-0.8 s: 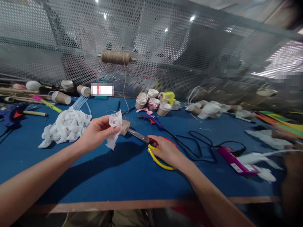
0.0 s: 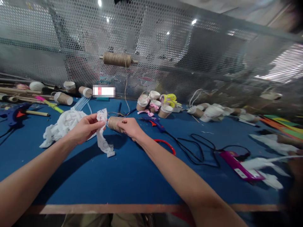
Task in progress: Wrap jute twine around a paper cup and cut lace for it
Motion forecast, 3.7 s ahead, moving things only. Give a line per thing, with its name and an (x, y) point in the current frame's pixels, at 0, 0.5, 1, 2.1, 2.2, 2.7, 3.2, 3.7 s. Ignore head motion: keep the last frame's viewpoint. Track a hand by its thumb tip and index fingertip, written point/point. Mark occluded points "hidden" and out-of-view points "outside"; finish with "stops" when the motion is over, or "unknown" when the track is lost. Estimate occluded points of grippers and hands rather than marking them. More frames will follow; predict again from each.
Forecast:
white lace strip: (102, 134) (105, 136) (115, 140) (124, 142) (125, 142) (125, 141) (121, 132) (121, 134)
twine-wrapped paper cup: (116, 124) (110, 114) (114, 118) (114, 118) (114, 118) (114, 118) hidden hidden
left hand: (107, 123)/(106, 120) (112, 129)/(110, 126) (123, 141)/(118, 141) (128, 143)/(123, 145) (129, 143)/(123, 146) (135, 136)/(129, 137) (123, 116)/(118, 117) (122, 115)/(119, 115)
right hand: (117, 122)/(120, 129) (113, 117)/(112, 117) (120, 133)/(121, 131) (134, 135)/(138, 135) (134, 135)/(138, 134) (134, 124)/(136, 121) (125, 134)/(121, 143) (121, 143)/(126, 146)

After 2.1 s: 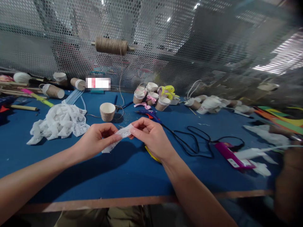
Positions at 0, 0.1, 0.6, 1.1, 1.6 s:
white lace strip: (118, 137) (119, 137) (117, 136) (113, 126) (114, 129)
left hand: (122, 137)/(117, 140) (123, 138)/(117, 140) (129, 130)/(123, 132) (115, 108)/(110, 110) (114, 107)/(111, 108)
right hand: (129, 129)/(132, 129) (129, 129)/(133, 128) (127, 117)/(130, 113) (117, 129)/(114, 138) (114, 138)/(121, 140)

